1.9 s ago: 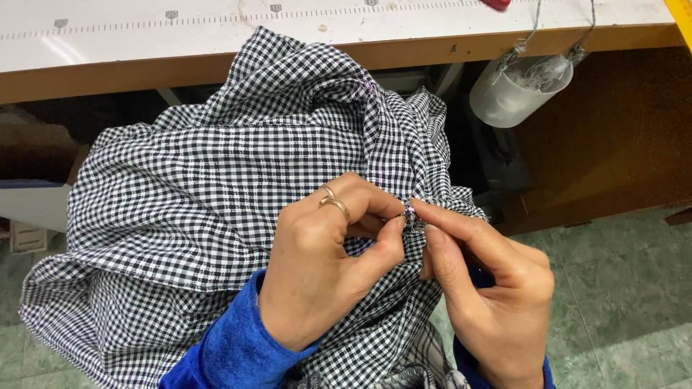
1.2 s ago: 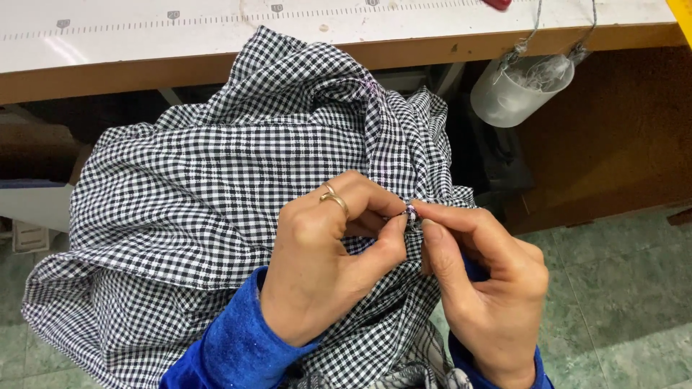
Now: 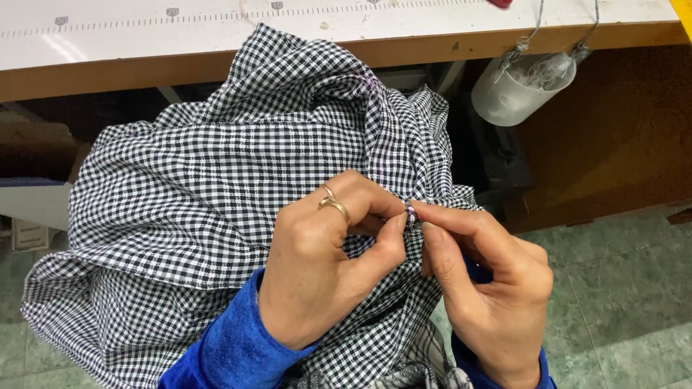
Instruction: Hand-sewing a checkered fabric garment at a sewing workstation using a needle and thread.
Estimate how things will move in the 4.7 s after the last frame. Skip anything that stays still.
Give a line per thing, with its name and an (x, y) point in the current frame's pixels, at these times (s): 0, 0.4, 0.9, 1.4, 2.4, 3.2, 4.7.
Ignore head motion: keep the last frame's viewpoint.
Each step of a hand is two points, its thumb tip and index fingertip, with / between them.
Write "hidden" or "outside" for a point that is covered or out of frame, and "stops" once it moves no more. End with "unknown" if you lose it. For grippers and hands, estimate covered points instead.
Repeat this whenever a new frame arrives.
blue-handled seam ripper: (474, 268) (470, 248) (456, 233) (457, 227) (448, 232) (456, 261) (459, 261)
left hand: (401, 218)/(399, 223) (397, 217)/(398, 217) (397, 213)/(398, 224) (399, 210)/(398, 214) (381, 200)/(379, 205) (385, 203)/(385, 206) (388, 207)/(386, 206)
right hand: (430, 228)/(418, 210) (435, 227)/(441, 213) (423, 220)/(426, 218) (419, 213)/(422, 215) (421, 209)/(418, 185) (412, 215)/(406, 188) (414, 217)/(407, 194)

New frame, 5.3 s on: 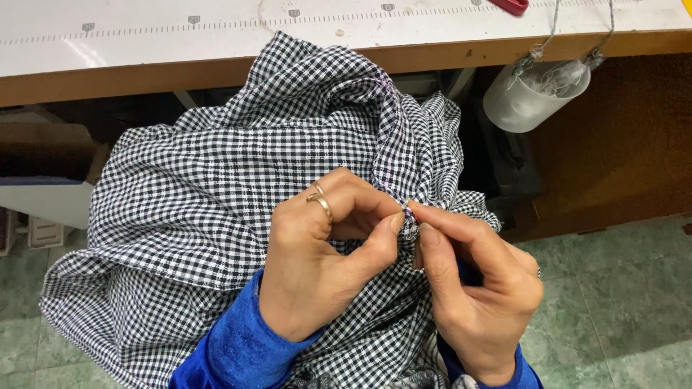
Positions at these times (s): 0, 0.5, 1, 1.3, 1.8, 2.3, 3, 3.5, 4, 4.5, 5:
blue-handled seam ripper: (466, 269) (457, 261) (484, 250) (479, 241) (481, 241) (474, 243) (475, 247) (472, 244) (469, 243) (465, 246) (469, 241)
left hand: (399, 219)/(398, 222) (406, 223)/(403, 226) (410, 219)/(411, 218) (413, 225)/(416, 221) (416, 218)/(415, 216) (412, 217)/(409, 213) (413, 224)/(413, 219) (410, 226)/(401, 230) (414, 227)/(405, 223) (416, 231)/(410, 222) (415, 228)/(413, 222)
right hand: (426, 226)/(417, 210) (421, 220)/(423, 219) (436, 224)/(446, 228) (441, 219)/(452, 231) (443, 220)/(452, 235) (432, 222)/(443, 220) (438, 224)/(444, 225) (437, 228)/(442, 230) (436, 224)/(439, 227) (430, 228)/(434, 228) (435, 225)/(440, 226)

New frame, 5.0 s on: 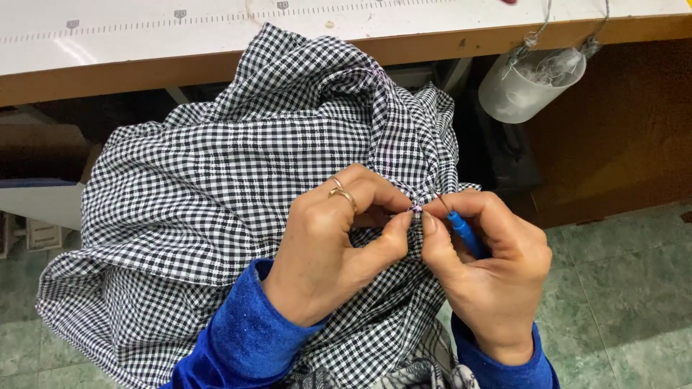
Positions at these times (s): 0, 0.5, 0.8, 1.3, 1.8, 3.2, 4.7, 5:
blue-handled seam ripper: (462, 229) (458, 225) (459, 241) (461, 270) (459, 268) (452, 261) (478, 277) (475, 274)
left hand: (407, 217)/(405, 211) (407, 213)/(401, 212) (402, 209)/(397, 212) (400, 205)/(394, 212) (398, 207)/(395, 213) (406, 216)/(402, 219) (412, 214)/(410, 212) (412, 214)/(409, 212)
right hand: (428, 214)/(433, 215) (427, 208)/(430, 210) (450, 231)/(430, 204) (428, 224)/(423, 206) (426, 223)/(423, 206) (420, 216)/(421, 207) (444, 238)/(438, 202) (438, 237)/(436, 199)

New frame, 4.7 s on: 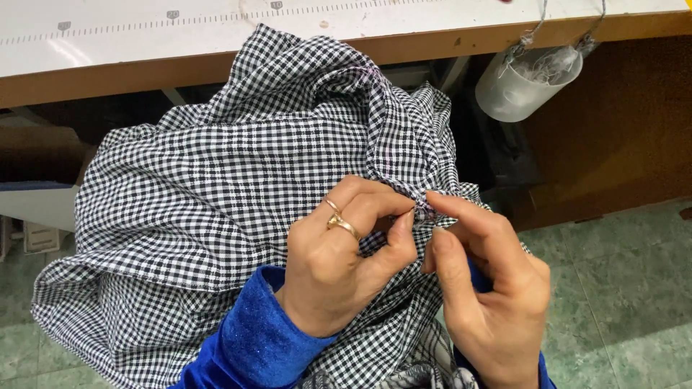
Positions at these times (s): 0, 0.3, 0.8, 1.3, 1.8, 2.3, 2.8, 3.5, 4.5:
blue-handled seam ripper: (476, 272) (473, 269) (474, 269) (472, 271) (472, 271) (466, 268) (464, 267) (437, 253) hidden
left hand: (409, 209)/(407, 207) (409, 209)/(406, 208) (409, 211)/(407, 209) (408, 212)/(405, 210) (409, 214)/(406, 212) (406, 213)/(404, 214) (411, 222)/(407, 219) (408, 224)/(407, 219) (403, 218)/(398, 215)
right hand: (441, 233)/(435, 197) (436, 233)/(433, 195) (436, 231)/(431, 200) (436, 229)/(429, 201) (445, 222)/(428, 203) (435, 222)/(430, 203) (432, 224)/(430, 212) (443, 211)/(423, 219) (434, 225)/(424, 205)

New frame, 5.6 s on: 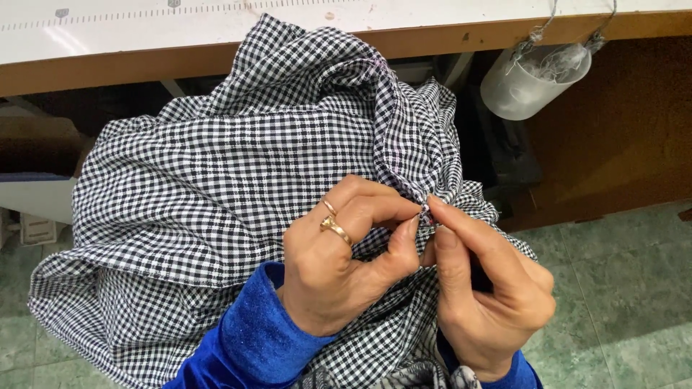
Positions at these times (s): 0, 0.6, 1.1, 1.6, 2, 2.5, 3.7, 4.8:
right hand: (445, 222)/(441, 203) (446, 222)/(440, 204) (444, 223)/(438, 204) (443, 225)/(440, 204) (444, 224)/(439, 204) (448, 223)/(439, 206) (446, 227)/(439, 205) (440, 216)/(444, 218)

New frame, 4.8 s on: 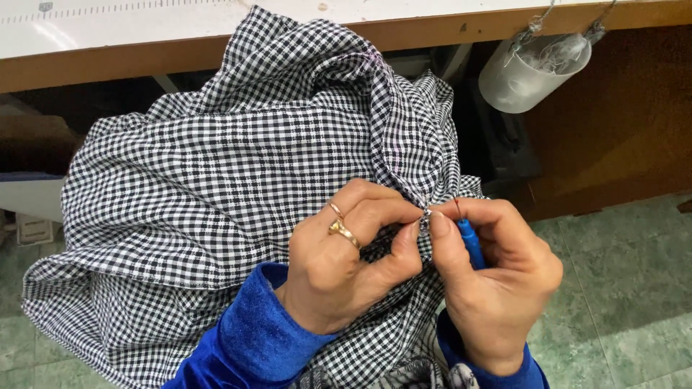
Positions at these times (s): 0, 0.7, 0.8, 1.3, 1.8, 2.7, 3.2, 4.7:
blue-handled seam ripper: (469, 239) hidden hidden hidden (473, 274) (472, 273) (472, 273) (473, 238)
right hand: (437, 212)/(442, 213) (440, 223)/(438, 200) (440, 224)/(438, 199) (441, 223)/(437, 200) (440, 222)/(437, 202) (440, 224)/(437, 201) (439, 223)/(436, 206) (440, 211)/(444, 211)

